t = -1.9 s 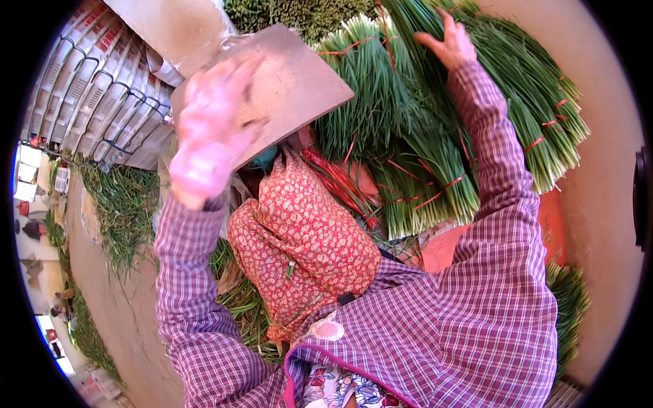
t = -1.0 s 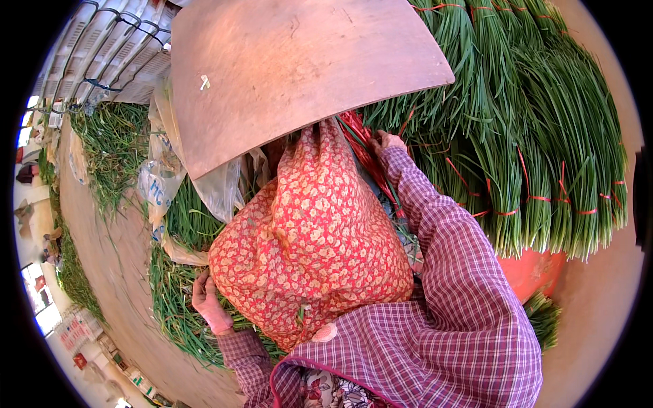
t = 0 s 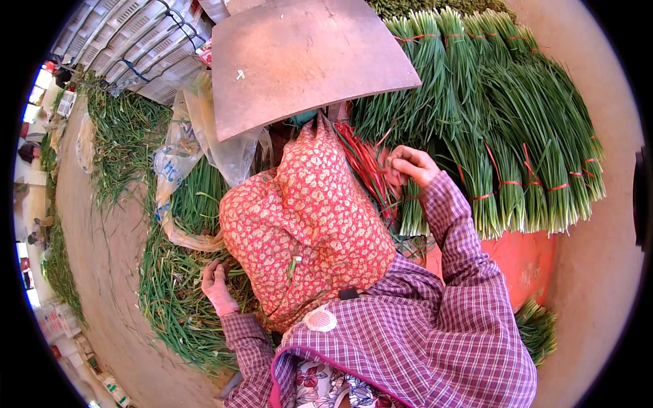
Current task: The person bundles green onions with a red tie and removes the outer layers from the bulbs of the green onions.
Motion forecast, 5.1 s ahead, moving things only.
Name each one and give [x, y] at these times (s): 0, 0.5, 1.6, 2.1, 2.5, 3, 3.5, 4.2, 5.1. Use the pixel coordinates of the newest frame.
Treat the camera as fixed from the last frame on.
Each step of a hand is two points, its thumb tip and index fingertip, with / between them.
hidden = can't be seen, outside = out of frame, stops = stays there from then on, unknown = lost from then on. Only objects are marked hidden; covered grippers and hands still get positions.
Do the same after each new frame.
red tie strip: [383, 151] [405, 164] [304, 63] stops
clear plastic bag of green onions with blue print: [200, 175] [200, 175] [201, 170] [185, 174] [195, 177] [212, 174] [213, 178] [203, 222] [230, 200]
left hand: [217, 265]/[217, 258] [220, 267]/[219, 261] [177, 181]/[190, 180] [141, 191]/[148, 184] [207, 231]/[198, 239] [198, 240]/[202, 238] [208, 257]/[212, 264] [181, 326]/[177, 322] [170, 157]/[157, 154]
right hand: [392, 160]/[391, 165] [402, 179]/[404, 180] [197, 143]/[196, 134] [165, 136]/[187, 114] [169, 150]/[162, 111] [208, 158]/[188, 141] [249, 226]/[246, 222] [206, 246]/[208, 236] [260, 126]/[241, 115]

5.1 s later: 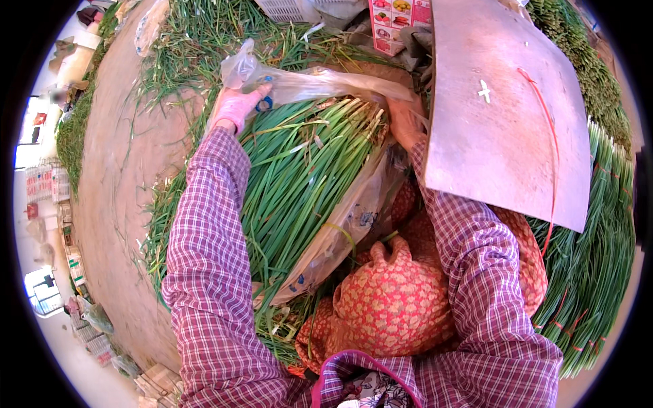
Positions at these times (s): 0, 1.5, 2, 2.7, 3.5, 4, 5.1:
clear plastic bag of green onions with blue print: [321, 178] [293, 174] [291, 173] [268, 270] stops
large loose bunch of green onions: [306, 168] [286, 155] [284, 165] [222, 225] [228, 208] hidden [223, 364]
left hand: [271, 86]/[250, 70] [357, 148]/[328, 110] [284, 137]/[264, 127] [189, 229]/[176, 208] [278, 242]/[224, 197] [276, 262]/[252, 231] outside/[259, 371]
right hand: [397, 113]/[385, 87] [376, 140]/[377, 133] [368, 159]/[369, 148] [201, 228]/[203, 133] [143, 227]/[136, 195] unknown

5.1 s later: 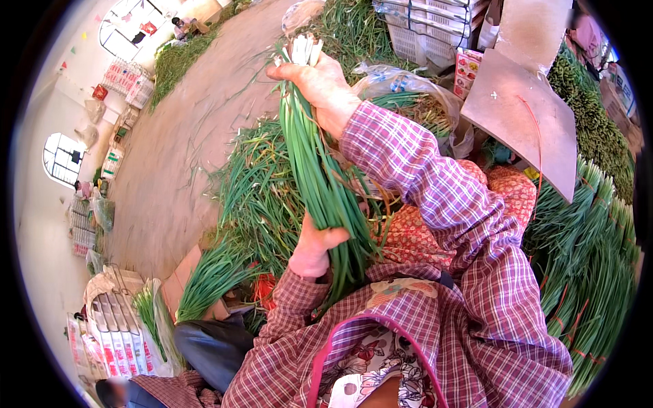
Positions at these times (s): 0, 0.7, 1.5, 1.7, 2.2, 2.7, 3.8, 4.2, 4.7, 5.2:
large loose bunch of green onions: [321, 173] [259, 172] [275, 183] [266, 183] [260, 187] [255, 188] [209, 225] [238, 172] [271, 170] [263, 179]
left hand: [348, 229]/[344, 192] [277, 214]/[276, 190] [287, 215]/[304, 202] [279, 219]/[294, 202] [274, 228]/[282, 210] [274, 227]/[283, 213] [222, 233]/[225, 224] [255, 190]/[260, 174] [288, 187]/[290, 170] [281, 195]/[282, 175]
right hand: [271, 74]/[284, 59] [277, 162]/[279, 123] [299, 160]/[301, 140] [314, 141]/[310, 149] [356, 96]/[359, 88] [299, 134]/[304, 131] [339, 10]/[342, 7] [265, 130]/[268, 120] [290, 153]/[289, 141] [329, 95]/[326, 87]

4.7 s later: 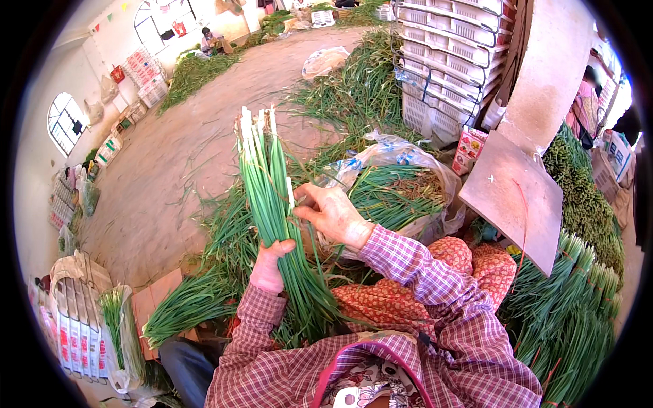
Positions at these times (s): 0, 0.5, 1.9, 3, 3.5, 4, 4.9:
large loose bunch of green onions: [276, 219] [267, 227] [272, 211] [270, 212] [261, 218] [263, 233] [268, 236]
small handful of peeled green onions: hidden hidden [298, 218] [328, 225] [357, 190] [374, 185] [370, 203]
left hand: [291, 240]/[293, 223] [283, 247]/[284, 226] [291, 227]/[290, 209] [284, 234]/[284, 222] [262, 261]/[278, 240] [259, 262]/[269, 253] [276, 265]/[273, 245]
right hand: [298, 208]/[299, 196] [346, 160]/[345, 152] [295, 216]/[299, 203] [312, 216]/[316, 208] [306, 165]/[320, 123] [336, 151]/[328, 160] [330, 187]/[332, 173]

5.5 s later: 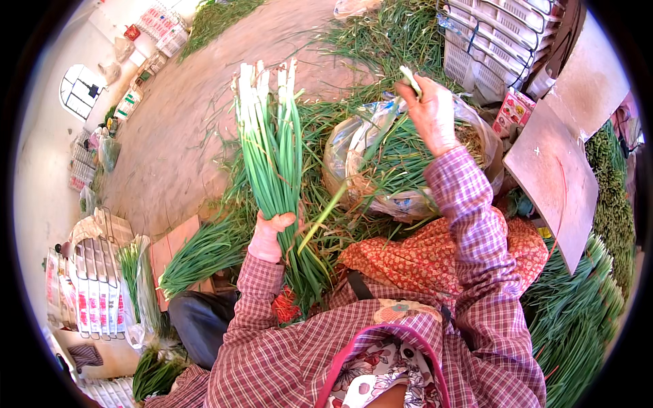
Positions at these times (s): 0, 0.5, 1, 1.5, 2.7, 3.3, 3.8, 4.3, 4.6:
large loose bunch of green onions: [278, 189] [292, 187] [287, 193] [290, 193] [305, 171] [297, 174] [280, 190] [278, 189] [282, 185]
small handful of peeled green onions: [434, 122] [375, 136] [422, 103] [412, 120] [388, 144] [400, 136] [437, 72] [434, 147] [410, 151]
left hand: [290, 215]/[293, 200] [305, 220]/[302, 200] [301, 226]/[298, 205] [304, 226]/[300, 207] [311, 201]/[325, 184] [310, 195]/[315, 177] [289, 217]/[296, 204] [287, 216]/[293, 201] [293, 213]/[298, 197]
right hand: [388, 91]/[399, 86] [325, 112]/[337, 104] [387, 78]/[393, 70] [344, 116]/[349, 103] [336, 105]/[341, 99] [352, 126]/[353, 112] [403, 55]/[404, 49] [378, 136]/[370, 127] [353, 135]/[361, 129]

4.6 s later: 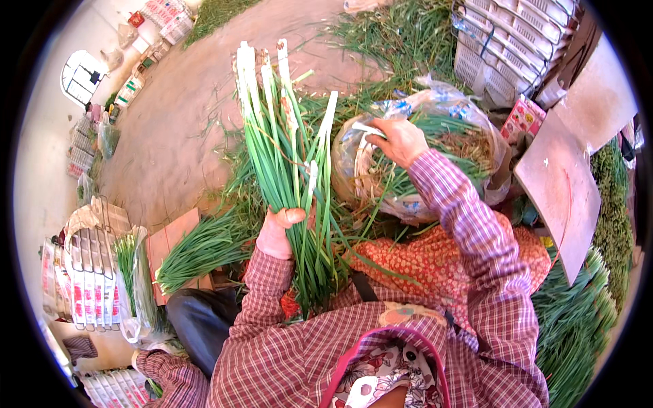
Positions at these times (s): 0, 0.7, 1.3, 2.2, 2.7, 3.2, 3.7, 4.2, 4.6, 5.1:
large loose bunch of green onions: [291, 181] [281, 185] [292, 182] [271, 190] [299, 190] [297, 168] [288, 174] [298, 166] [247, 165] [270, 144]
small handful of peeled green onions: [423, 153] [478, 71] [393, 116] [422, 123] [386, 151] [410, 132] [471, 136] [380, 147] [464, 84] [431, 87]
left hand: [302, 210]/[307, 193] [294, 212]/[304, 193] [303, 215]/[309, 189] [283, 213]/[292, 202] [288, 213]/[310, 187] [315, 191]/[325, 182] [305, 204]/[313, 185] [315, 198]/[318, 181] [260, 177]/[257, 168] [298, 169]/[297, 152]
right hand: [366, 132]/[374, 126] [494, 30]/[474, 26] [329, 104]/[337, 94] [378, 98]/[382, 76] [334, 123]/[339, 113] [365, 106]/[369, 94] [405, 111]/[421, 105] [342, 101]/[344, 99] [435, 19]/[437, 23] [399, 22]/[408, 23]

